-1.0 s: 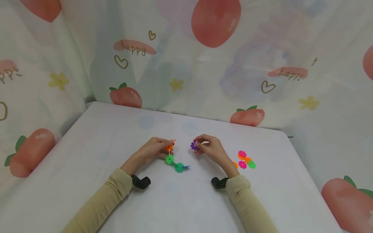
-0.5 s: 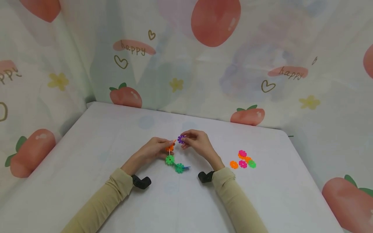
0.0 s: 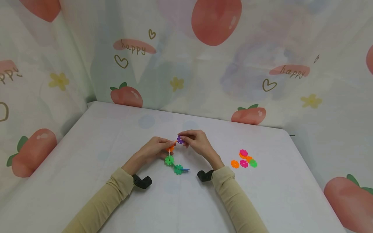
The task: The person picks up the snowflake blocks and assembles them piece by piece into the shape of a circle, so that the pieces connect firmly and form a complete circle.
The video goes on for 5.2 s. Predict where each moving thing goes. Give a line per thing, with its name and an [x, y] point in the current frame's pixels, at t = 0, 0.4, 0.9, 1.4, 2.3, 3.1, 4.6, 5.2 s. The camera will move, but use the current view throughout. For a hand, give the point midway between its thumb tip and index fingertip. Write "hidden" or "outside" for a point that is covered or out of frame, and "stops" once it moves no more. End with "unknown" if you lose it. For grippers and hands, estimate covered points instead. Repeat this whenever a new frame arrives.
pink snowflake block: [244, 153] [244, 153] [244, 153] [244, 153] hidden [248, 153] [211, 146] [189, 143]
right hand: [187, 136] [184, 138] [186, 135] [205, 141] [236, 148] [251, 154] [217, 146] [195, 144]

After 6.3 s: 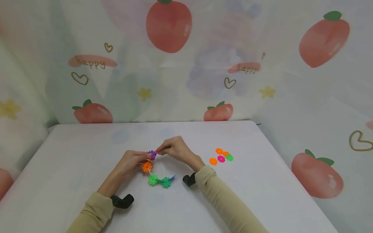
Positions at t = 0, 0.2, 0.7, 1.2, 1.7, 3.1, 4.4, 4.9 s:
orange snowflake block: [213, 161] [213, 161] [213, 161] [213, 161] [213, 161] [184, 156] [161, 153] [160, 152]
right hand: [165, 152] [165, 153] [165, 152] [179, 148] [209, 155] [190, 153] [166, 150] [166, 148]

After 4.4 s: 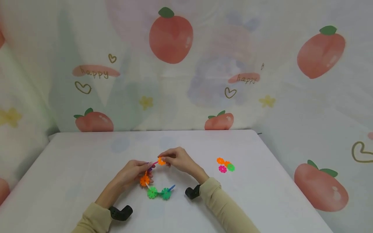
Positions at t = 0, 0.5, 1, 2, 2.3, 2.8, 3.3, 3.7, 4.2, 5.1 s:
purple snowflake block: [151, 168] [150, 168] [150, 169] [144, 168] [143, 169] [143, 170] stops
pink snowflake block: [155, 163] [154, 162] [153, 165] [148, 162] [147, 164] [147, 166] stops
orange snowflake block: [161, 161] [160, 160] [158, 162] [153, 157] [152, 159] [152, 161] stops
orange snowflake block: [220, 161] [220, 161] [220, 161] [220, 161] [220, 160] [220, 160] [213, 160] [196, 160] [179, 160] [160, 163]
right hand: [167, 158] [166, 157] [164, 157] [189, 152] [206, 154] [226, 158] [220, 160] [203, 158] [186, 160] [168, 163]

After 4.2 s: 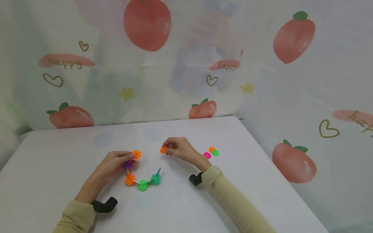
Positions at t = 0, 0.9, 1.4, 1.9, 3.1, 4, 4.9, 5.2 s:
orange snowflake block: [136, 155] [137, 155] [136, 155] [136, 154] [129, 157] stops
orange snowflake block: [164, 150] [144, 155] [141, 154] [141, 151] [135, 152] stops
pink snowflake block: [207, 155] [207, 155] [207, 155] [207, 155] [207, 155] [190, 155] [153, 149] [145, 150]
right hand: [171, 150] [153, 154] [150, 154] [150, 150] [206, 149] [197, 153] [161, 147] [153, 148]

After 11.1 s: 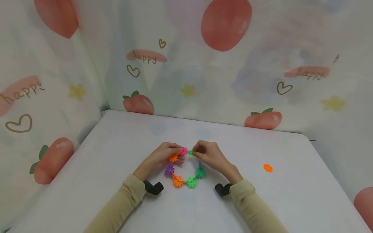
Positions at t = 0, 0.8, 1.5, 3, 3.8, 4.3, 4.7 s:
orange snowflake block: [268, 168] [268, 168] hidden [254, 162] [220, 157] [201, 153] [193, 153]
right hand: [200, 153] [198, 152] [239, 155] [261, 162] [228, 156] [208, 151] [201, 150]

